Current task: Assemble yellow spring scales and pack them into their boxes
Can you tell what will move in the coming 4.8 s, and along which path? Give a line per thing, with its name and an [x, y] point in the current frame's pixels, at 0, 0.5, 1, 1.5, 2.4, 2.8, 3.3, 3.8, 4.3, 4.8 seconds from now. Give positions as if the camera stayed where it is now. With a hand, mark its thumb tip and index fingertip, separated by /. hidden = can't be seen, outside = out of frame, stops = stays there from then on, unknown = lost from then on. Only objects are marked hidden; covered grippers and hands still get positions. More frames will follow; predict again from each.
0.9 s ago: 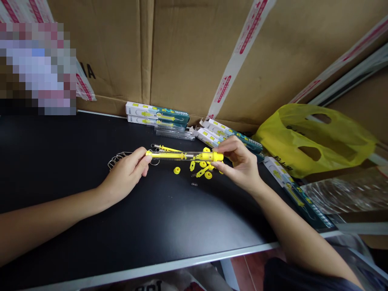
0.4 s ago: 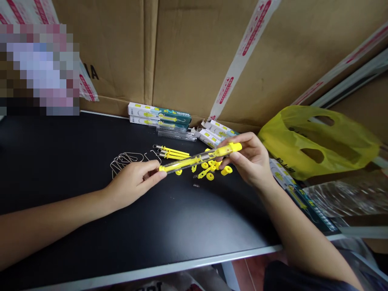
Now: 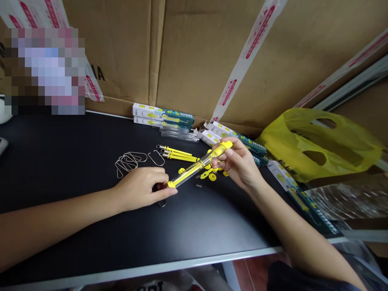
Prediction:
yellow spring scale: [199, 166] [191, 176] [156, 181] [143, 179] [151, 190] [154, 191] [152, 193] [148, 196] [147, 197] [145, 198]
metal wire top hook: [156, 158] [156, 158] hidden hidden [169, 168] [173, 165] [174, 159] [175, 160] [175, 161] [178, 156]
left hand: [175, 190]/[162, 192] [182, 191]/[187, 181] [163, 162]/[161, 161] [149, 155]/[150, 156] [163, 159]/[161, 159] [167, 162]/[164, 161] [168, 167]/[165, 167] [170, 168]/[166, 171] [171, 163]/[164, 172] [169, 160]/[166, 170]
right hand: [225, 151]/[223, 143] [214, 158]/[210, 148] [176, 140]/[171, 140] [151, 160]/[154, 157] [177, 169]/[178, 169] [181, 162]/[181, 164] [177, 160]/[180, 163] [172, 165]/[176, 168] [170, 164]/[172, 165] [167, 164]/[178, 170]

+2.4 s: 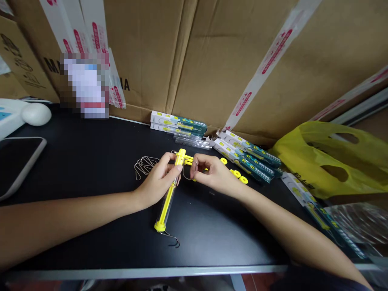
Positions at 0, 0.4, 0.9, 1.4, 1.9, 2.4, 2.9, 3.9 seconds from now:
yellow spring scale: [170, 192] [173, 194] [171, 196] [167, 198] [166, 200] [165, 200] [164, 197] [164, 188]
metal wire top hook: [187, 173] [191, 171] [195, 165] [195, 166] [195, 166] [198, 162] [202, 165] [200, 158]
left hand: [183, 164]/[180, 164] [186, 167]/[182, 166] [187, 172]/[183, 172] [189, 173]/[184, 176] [189, 169]/[182, 176] [188, 165]/[184, 175] [188, 166]/[184, 176] [186, 161]/[185, 176]
right hand: [194, 174]/[196, 175] [198, 168]/[198, 170] [197, 166]/[199, 169] [192, 170]/[194, 173] [189, 169]/[191, 170] [187, 169]/[196, 176] [186, 171]/[196, 176] [189, 171]/[199, 171]

